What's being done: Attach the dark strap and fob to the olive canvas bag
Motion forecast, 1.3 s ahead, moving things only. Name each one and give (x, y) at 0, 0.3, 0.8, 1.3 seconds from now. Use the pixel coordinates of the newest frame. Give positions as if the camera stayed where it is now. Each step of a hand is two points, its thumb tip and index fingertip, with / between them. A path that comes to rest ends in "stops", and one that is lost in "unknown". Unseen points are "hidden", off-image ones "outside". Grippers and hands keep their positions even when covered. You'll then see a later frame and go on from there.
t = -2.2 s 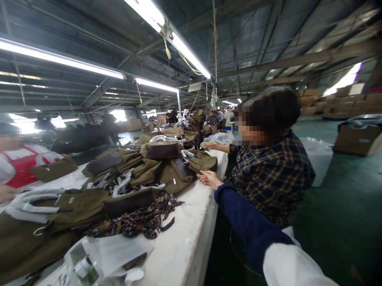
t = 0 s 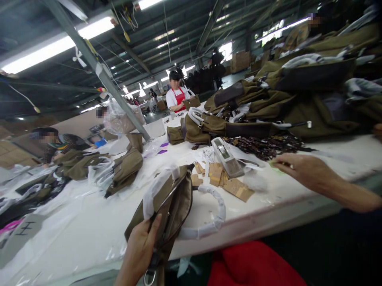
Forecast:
olive canvas bag with white-wrapped handles: (164, 211) (176, 207) (180, 211) (180, 212)
left hand: (162, 215)/(162, 229) (171, 219)/(171, 235) (174, 220)/(174, 234) (175, 223)/(173, 243)

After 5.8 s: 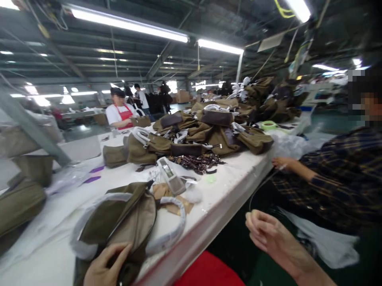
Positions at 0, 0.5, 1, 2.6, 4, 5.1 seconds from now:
right hand: (252, 218)/(258, 230) (148, 246)/(149, 247) (149, 237)/(150, 239) (151, 206)/(152, 207) (138, 249)/(140, 252) unknown

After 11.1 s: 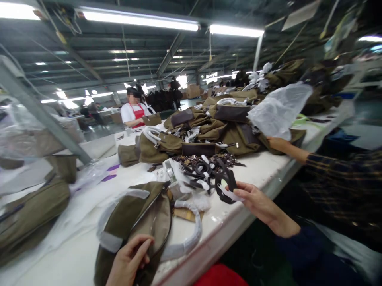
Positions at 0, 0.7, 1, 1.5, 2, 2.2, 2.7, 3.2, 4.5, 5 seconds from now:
olive canvas bag with white-wrapped handles: hidden (119, 237) (115, 240) (118, 241) (117, 252) stops
coiled dark strap with white wrap: (226, 185) (153, 219) (153, 231) (151, 226) (184, 277) outside outside outside outside outside
right hand: (232, 191)/(225, 187) (154, 232)/(152, 226) (150, 241)/(149, 236) (150, 241)/(148, 233) outside/(179, 284) outside outside outside (185, 267)/(197, 274) (184, 269)/(196, 282)

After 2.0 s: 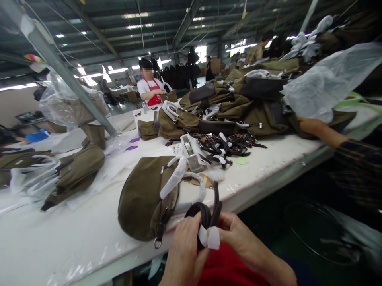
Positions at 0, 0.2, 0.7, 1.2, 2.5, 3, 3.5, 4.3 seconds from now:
coiled dark strap with white wrap: (203, 220) (211, 237) (226, 278) outside (222, 278) (220, 269) (217, 274) (208, 237)
left hand: (204, 244)/(204, 215) (213, 255)/(215, 245) outside/(240, 279) (227, 267)/(244, 281) (214, 243)/(216, 238) (211, 240)/(214, 236) (210, 242)/(213, 236) (196, 211)/(195, 196)
right hand: (207, 231)/(200, 223) (222, 244)/(223, 255) (219, 251)/(234, 266) (219, 244)/(230, 258) (201, 218)/(211, 223) (200, 218)/(209, 229) (231, 239)/(220, 231) (216, 226)/(209, 212)

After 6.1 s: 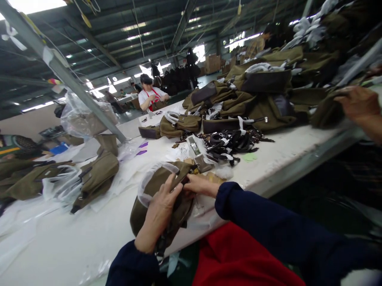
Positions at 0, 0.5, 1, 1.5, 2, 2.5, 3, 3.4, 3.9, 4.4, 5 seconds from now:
coiled dark strap with white wrap: hidden (185, 194) (181, 198) (182, 195) (174, 201) (174, 201) (174, 201) hidden hidden hidden hidden
left hand: (172, 196)/(181, 185) (178, 196)/(176, 194) (180, 195)/(182, 191) (178, 193)/(182, 191) (175, 190)/(175, 189) (174, 189)/(174, 189) (173, 190)/(177, 187) (175, 191)/(181, 180) (180, 192)/(185, 190) (182, 190)/(185, 188) (190, 189)/(186, 194)

